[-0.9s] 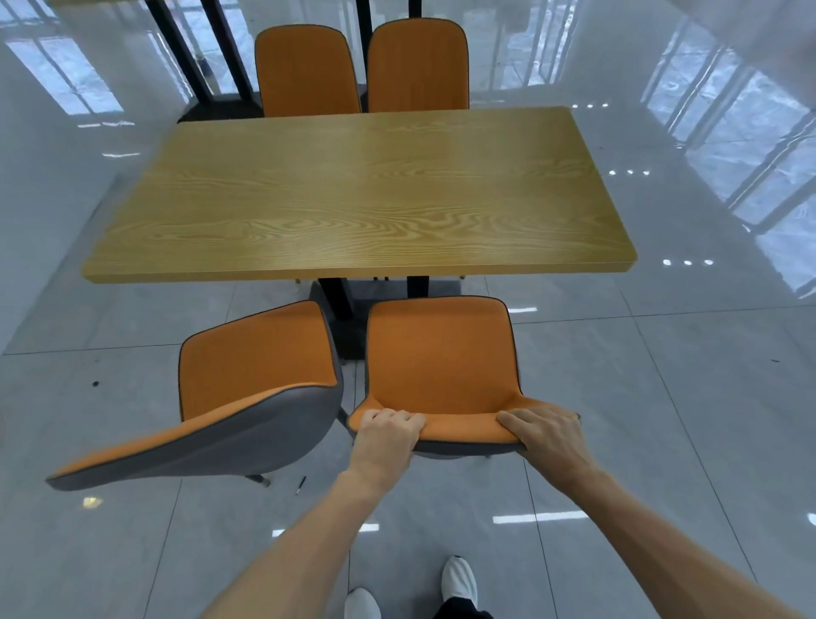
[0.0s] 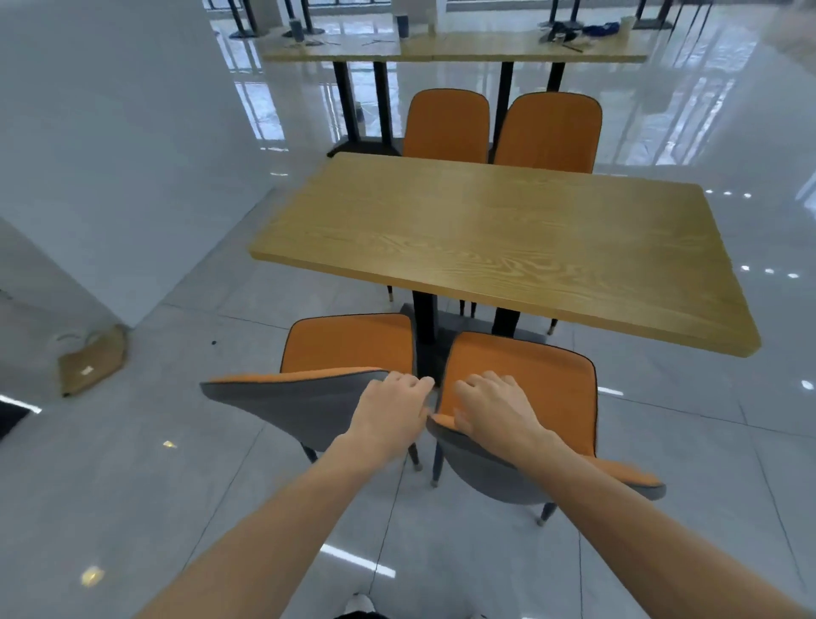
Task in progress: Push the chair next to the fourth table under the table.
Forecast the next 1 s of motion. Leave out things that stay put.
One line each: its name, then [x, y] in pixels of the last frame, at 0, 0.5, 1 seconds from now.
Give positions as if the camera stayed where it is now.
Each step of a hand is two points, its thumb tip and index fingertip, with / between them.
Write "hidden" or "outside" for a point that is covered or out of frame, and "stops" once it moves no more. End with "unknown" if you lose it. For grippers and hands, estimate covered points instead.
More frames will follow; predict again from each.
orange chair with grey back: [334, 383] [304, 374] [297, 376]
left hand: [427, 398]/[432, 373] [283, 409]/[290, 363] [243, 420]/[256, 402]
right hand: [452, 398]/[454, 389] [325, 407]/[326, 363] [338, 396]/[335, 396]

